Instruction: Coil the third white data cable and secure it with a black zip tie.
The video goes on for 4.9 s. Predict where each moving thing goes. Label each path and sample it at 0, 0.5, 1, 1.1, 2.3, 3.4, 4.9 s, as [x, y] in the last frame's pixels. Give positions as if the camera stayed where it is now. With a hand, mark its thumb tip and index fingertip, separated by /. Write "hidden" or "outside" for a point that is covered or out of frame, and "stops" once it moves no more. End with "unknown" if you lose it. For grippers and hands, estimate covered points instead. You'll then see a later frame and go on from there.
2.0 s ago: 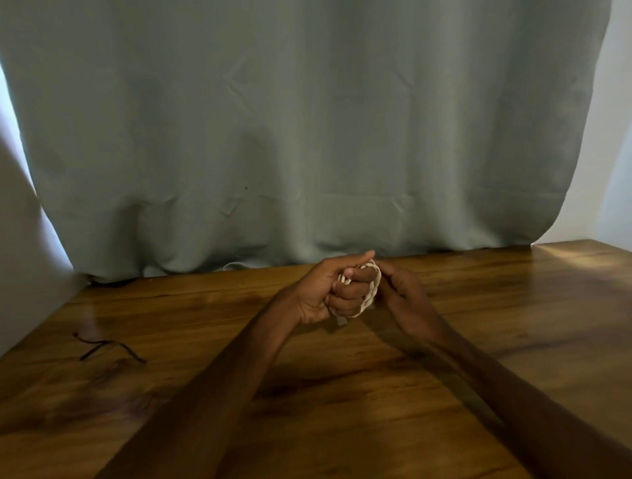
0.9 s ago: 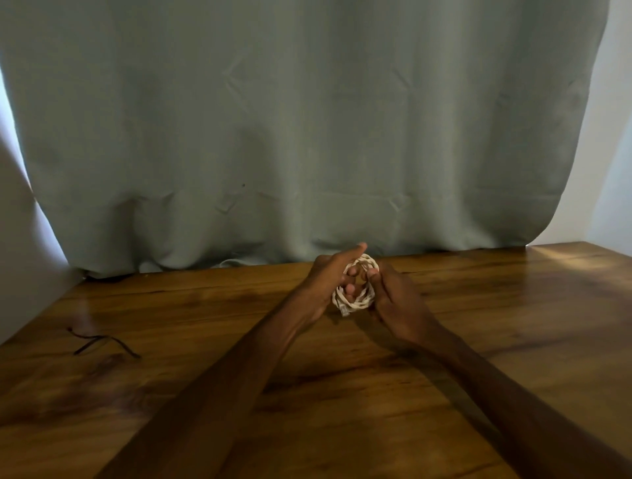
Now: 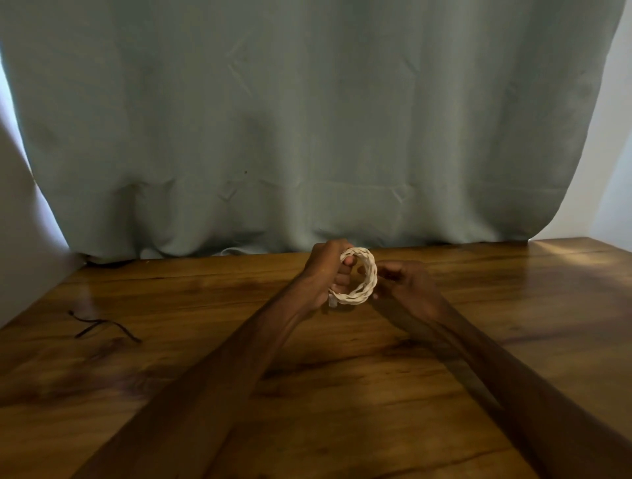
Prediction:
white coiled data cable: [354, 277] [356, 275] [356, 275] [353, 274] [370, 277] [374, 280] [376, 274]
left hand: [347, 252]/[346, 263] [348, 247]/[346, 264] [346, 242]/[353, 263] [342, 241]/[349, 264] [355, 245]/[363, 270] [360, 244]/[368, 273] [358, 239]/[369, 267]
right hand: [367, 281]/[358, 275] [372, 275]/[363, 270] [377, 276]/[355, 273] [369, 281]/[347, 274] [353, 283]/[350, 286] [359, 292]/[354, 280] [358, 284]/[353, 275]

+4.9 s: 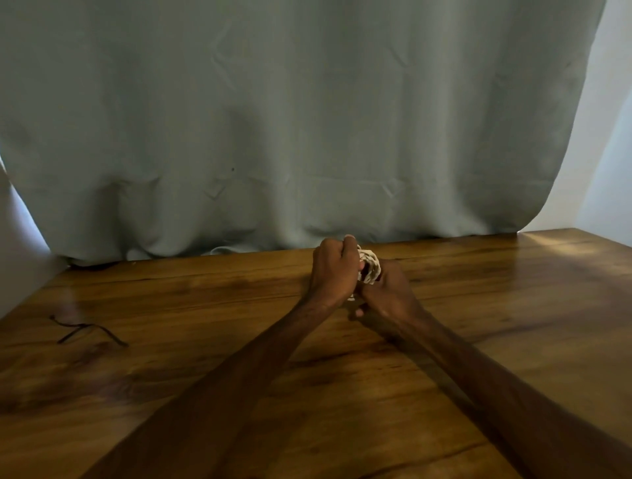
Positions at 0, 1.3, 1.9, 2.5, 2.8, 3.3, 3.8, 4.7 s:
white coiled data cable: [366, 270] [293, 282] [200, 290] [161, 279] [146, 258] [146, 258] [149, 262] [58, 274]
black zip tie: [88, 326] [88, 326] [88, 326] [88, 326] [88, 326] [88, 326] [88, 326] [111, 322]
left hand: [347, 235]/[359, 263] [305, 232]/[293, 270] [197, 244]/[204, 276] [148, 241]/[149, 262] [118, 233]/[111, 248] [117, 224]/[123, 254] [130, 229]/[122, 249] [54, 228]/[42, 260]
right hand: [349, 280]/[344, 271] [298, 272]/[287, 270] [204, 273]/[196, 268] [164, 277]/[159, 263] [163, 291]/[144, 298] [157, 280]/[139, 289] [165, 294]/[162, 294] [109, 326]/[109, 326]

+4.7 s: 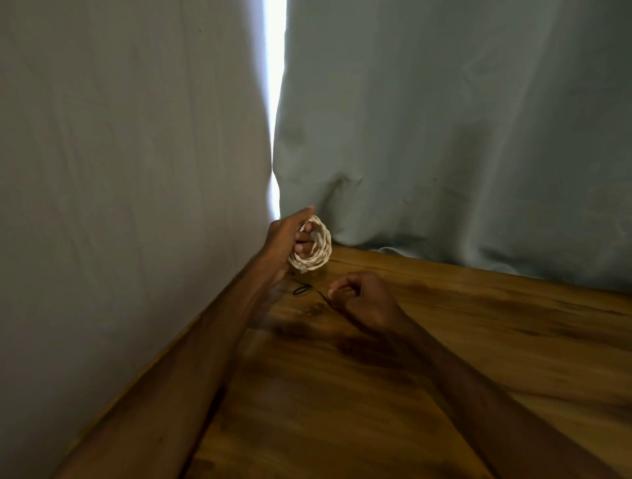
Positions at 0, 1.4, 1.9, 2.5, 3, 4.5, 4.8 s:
white coiled data cable: [311, 244] [356, 267] [419, 290] [429, 292] [443, 293] [443, 293] [440, 288]
black zip tie: [311, 288] [402, 309] [447, 323] [424, 309] [431, 309] [433, 287] [429, 297]
left hand: [315, 209]/[307, 232] [343, 238]/[349, 254] [403, 250]/[419, 279] [417, 261]/[423, 279] [433, 269]/[438, 285] [445, 274]/[439, 280] [432, 267]/[434, 278]
right hand: [332, 293]/[330, 293] [402, 297]/[397, 293] [444, 303]/[438, 296] [436, 306]/[433, 309] [443, 297]/[443, 312] [446, 299]/[455, 293] [443, 308]/[437, 295]

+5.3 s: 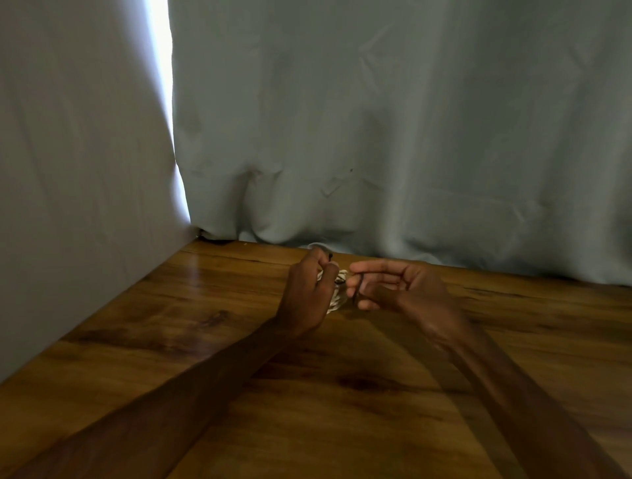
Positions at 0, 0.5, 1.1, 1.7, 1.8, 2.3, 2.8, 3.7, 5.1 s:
white coiled data cable: [336, 289] [362, 309] [378, 322] [385, 332] [386, 335] [386, 332] [338, 287] [338, 286] [366, 312]
black zip tie: [357, 289] [388, 259] [387, 279] [387, 283] [385, 281] [389, 296] [332, 270] [337, 276] [378, 271]
left hand: [333, 261]/[330, 273] [366, 281]/[358, 293] [381, 289]/[374, 299] [393, 302]/[385, 308] [395, 303]/[390, 310] [388, 294]/[387, 314] [320, 250]/[327, 271] [323, 255]/[326, 273] [364, 276]/[364, 293]
right hand: [362, 286]/[353, 270] [387, 259]/[384, 250] [376, 275]/[375, 284] [385, 311]/[370, 312] [384, 312]/[367, 311] [373, 306]/[364, 314] [338, 293]/[330, 298] [343, 289]/[342, 302] [382, 266]/[384, 254]

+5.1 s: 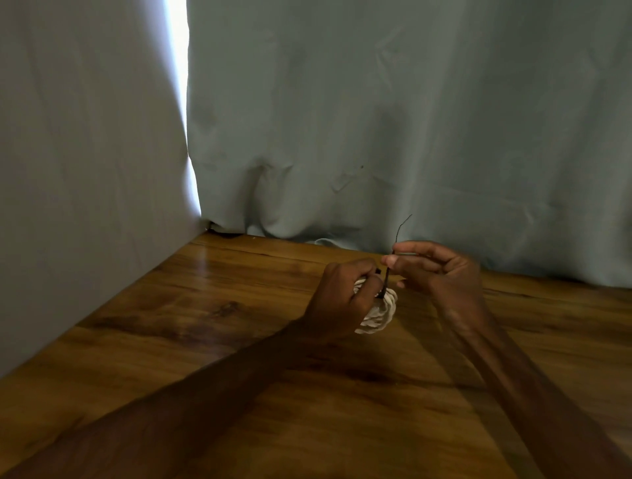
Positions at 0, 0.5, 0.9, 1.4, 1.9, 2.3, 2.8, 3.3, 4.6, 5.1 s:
white coiled data cable: [376, 307] [384, 305] [378, 307] [372, 310] [347, 289] [367, 281] [363, 284] [353, 292] [360, 307] [363, 309]
black zip tie: [389, 267] [389, 282] [391, 281] [375, 285] [347, 268] [361, 272] [361, 274] [355, 274] [369, 281] [367, 281]
right hand: [393, 262]/[395, 250] [384, 277]/[381, 270] [379, 288]/[373, 275] [383, 284]/[376, 283] [356, 286]/[345, 296] [359, 296]/[344, 313] [358, 290]/[345, 304] [360, 284]/[351, 291] [384, 269]/[376, 267] [381, 268]/[374, 266]

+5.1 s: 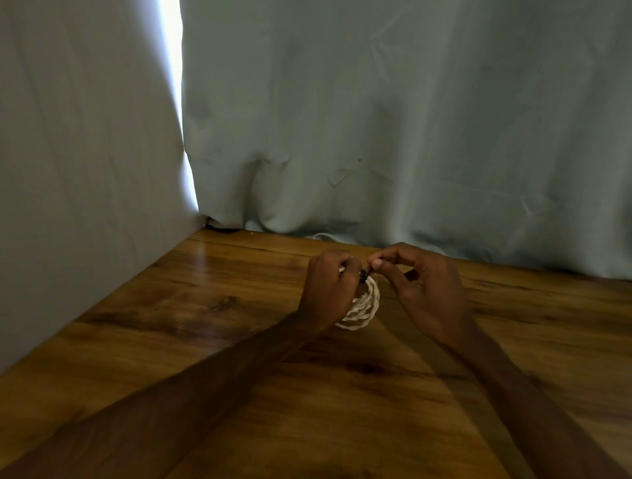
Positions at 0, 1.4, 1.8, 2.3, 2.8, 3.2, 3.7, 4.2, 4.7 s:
white coiled data cable: [360, 302] [370, 299] [369, 297] [358, 286] [359, 289] [362, 289] [361, 290] [363, 288] [365, 285]
black zip tie: [364, 274] [382, 278] [381, 275] [368, 268] [372, 270] [374, 272] [374, 272] [376, 274] [379, 278]
left hand: [353, 260]/[354, 280] [370, 264]/[370, 280] [370, 263]/[371, 278] [360, 254]/[366, 268] [366, 255]/[377, 267] [367, 257]/[375, 270] [367, 257]/[377, 268] [369, 262]/[374, 275] [375, 268]/[372, 282]
right hand: [379, 260]/[371, 259] [389, 264]/[390, 255] [390, 260]/[392, 250] [382, 267]/[377, 257] [384, 267]/[380, 257] [384, 268]/[380, 257] [385, 267]/[378, 258] [384, 273]/[381, 264] [387, 275]/[387, 269]

